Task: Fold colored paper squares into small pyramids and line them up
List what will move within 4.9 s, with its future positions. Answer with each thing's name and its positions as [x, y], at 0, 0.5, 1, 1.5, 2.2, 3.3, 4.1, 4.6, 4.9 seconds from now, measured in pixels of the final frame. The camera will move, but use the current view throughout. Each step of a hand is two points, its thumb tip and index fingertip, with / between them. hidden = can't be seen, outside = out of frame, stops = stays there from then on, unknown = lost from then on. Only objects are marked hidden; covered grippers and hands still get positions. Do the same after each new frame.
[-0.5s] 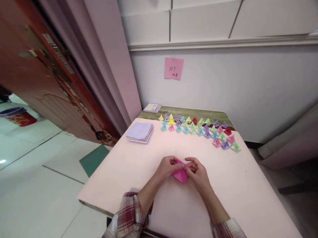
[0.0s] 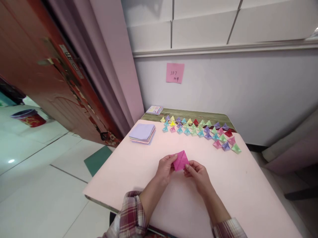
magenta folded paper: [181, 161] [189, 166] [185, 166] [187, 161] [185, 170] [187, 163] [186, 158] stops
left hand: [177, 155]/[177, 158] [187, 161]/[186, 165] [187, 162]/[181, 156] [188, 164]/[184, 162] [181, 158]/[180, 164] [188, 166]/[185, 167] [189, 165]/[185, 161] [188, 164]/[183, 159] [189, 164]/[183, 159]
right hand: [186, 165]/[185, 167] [188, 163]/[186, 167] [193, 161]/[189, 163] [194, 161]/[193, 164] [188, 166]/[188, 170] [190, 162]/[189, 166] stops

